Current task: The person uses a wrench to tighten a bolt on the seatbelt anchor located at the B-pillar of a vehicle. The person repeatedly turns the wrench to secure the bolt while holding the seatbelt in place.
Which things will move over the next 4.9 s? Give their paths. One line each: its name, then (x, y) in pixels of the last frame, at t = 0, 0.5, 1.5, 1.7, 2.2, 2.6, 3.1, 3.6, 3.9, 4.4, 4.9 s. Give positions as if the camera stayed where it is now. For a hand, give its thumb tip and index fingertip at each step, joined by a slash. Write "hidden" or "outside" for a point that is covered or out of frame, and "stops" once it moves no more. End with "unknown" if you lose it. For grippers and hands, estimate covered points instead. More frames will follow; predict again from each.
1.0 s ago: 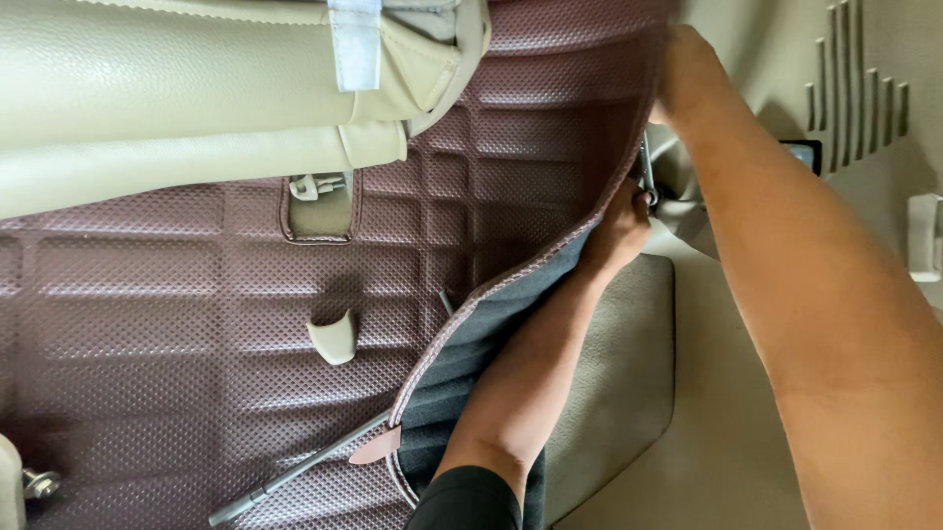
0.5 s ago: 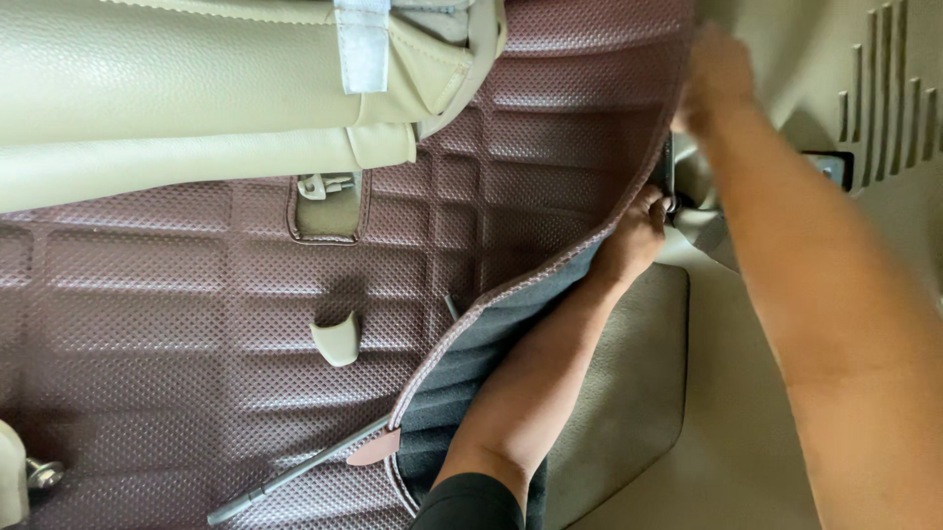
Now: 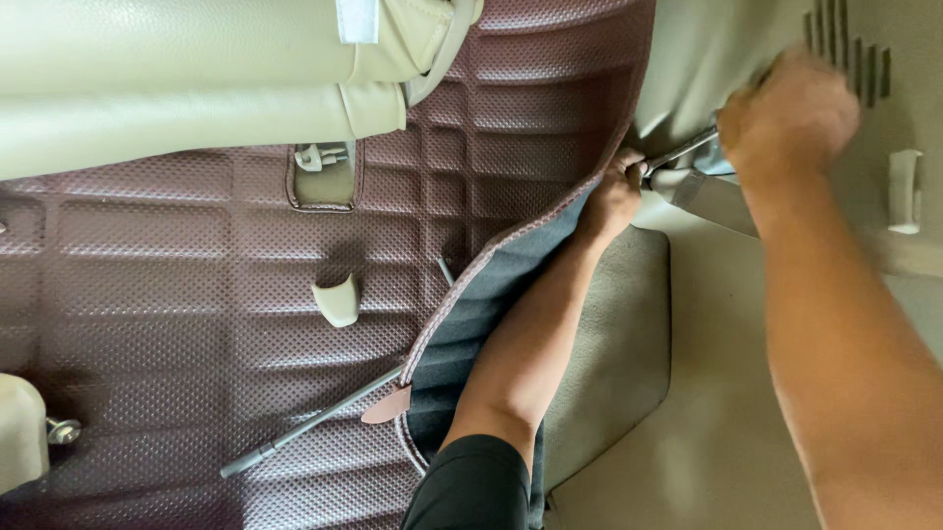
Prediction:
metal wrench: (703, 138) (709, 186) (633, 119) (668, 113) (704, 175) (668, 119) (634, 136) (665, 122) (699, 152) (673, 123) (645, 115)
left hand: (641, 162)/(645, 160) (641, 167)/(642, 155) (635, 165)/(634, 168) (636, 162)/(637, 159) (631, 170)/(641, 160) (633, 169)/(630, 160) (632, 160)/(631, 166) (629, 166)/(632, 162) (629, 169)/(632, 156) (630, 168)/(623, 163) (629, 165)/(624, 172)
right hand: (744, 90)/(779, 81) (734, 180)/(754, 179) (632, 54)/(637, 45) (696, 50)/(710, 25) (755, 172)/(770, 161) (697, 56)/(720, 25) (612, 66)/(616, 48) (696, 60)/(721, 53) (748, 143)/(768, 116) (713, 73)/(753, 23) (660, 49)/(660, 16)

